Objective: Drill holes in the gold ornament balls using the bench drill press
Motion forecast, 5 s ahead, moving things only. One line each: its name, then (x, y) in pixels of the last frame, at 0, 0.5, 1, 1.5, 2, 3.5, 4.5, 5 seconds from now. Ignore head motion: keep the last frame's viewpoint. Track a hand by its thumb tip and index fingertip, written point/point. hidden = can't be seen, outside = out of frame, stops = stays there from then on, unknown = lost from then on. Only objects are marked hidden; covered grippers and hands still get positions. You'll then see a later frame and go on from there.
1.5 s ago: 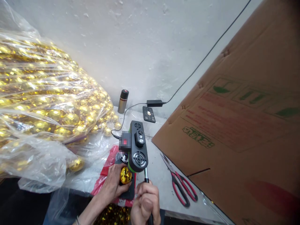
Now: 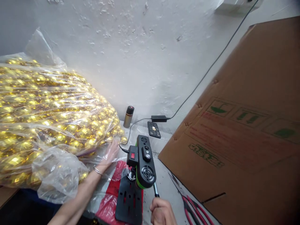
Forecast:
gold ornament ball: hidden (116, 166) (127, 190) (128, 195) (131, 195) (132, 196) (132, 198) hidden

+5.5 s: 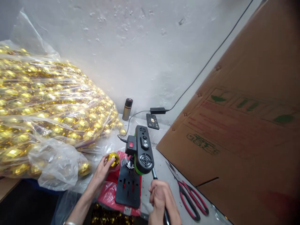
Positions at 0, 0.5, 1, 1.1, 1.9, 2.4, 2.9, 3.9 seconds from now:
drill press lever handle: hidden (156, 183) (156, 183) (156, 183) (155, 183) (153, 186) (153, 187) (150, 187)
gold ornament ball: (113, 160) (127, 180) (129, 182) stops
left hand: (113, 156)/(113, 155) (128, 186)/(125, 173) (128, 190)/(129, 175) (128, 191)/(130, 176) (130, 189)/(131, 175) stops

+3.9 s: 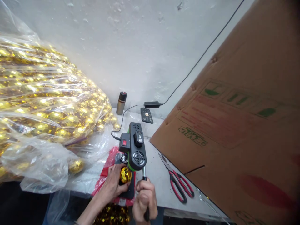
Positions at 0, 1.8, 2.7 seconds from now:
left hand: (126, 182)/(126, 168) (103, 154)/(100, 146) unknown
right hand: (144, 195)/(135, 199) (149, 183)/(139, 195) (150, 186)/(141, 198)

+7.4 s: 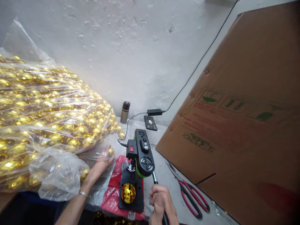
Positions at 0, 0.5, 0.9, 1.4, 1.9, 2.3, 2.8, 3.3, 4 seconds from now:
gold ornament ball: (109, 152) (122, 180) (120, 181) (125, 183) (132, 186) stops
left hand: (114, 153)/(113, 149) (124, 179)/(122, 173) (120, 177)/(121, 172) (129, 186)/(124, 175) (133, 191)/(133, 178) (133, 192)/(132, 179) stops
right hand: (157, 191)/(148, 205) (156, 195)/(149, 207) (158, 195)/(150, 208) (158, 196)/(149, 209) (159, 197)/(151, 210) (156, 201)/(148, 209) stops

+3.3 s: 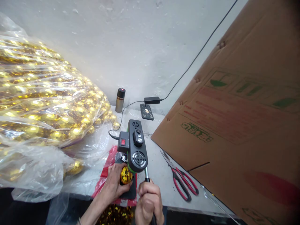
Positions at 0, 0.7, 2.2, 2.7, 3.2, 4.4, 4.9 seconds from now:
gold ornament ball: (116, 126) (116, 126) hidden hidden (107, 166) (125, 177) (126, 176)

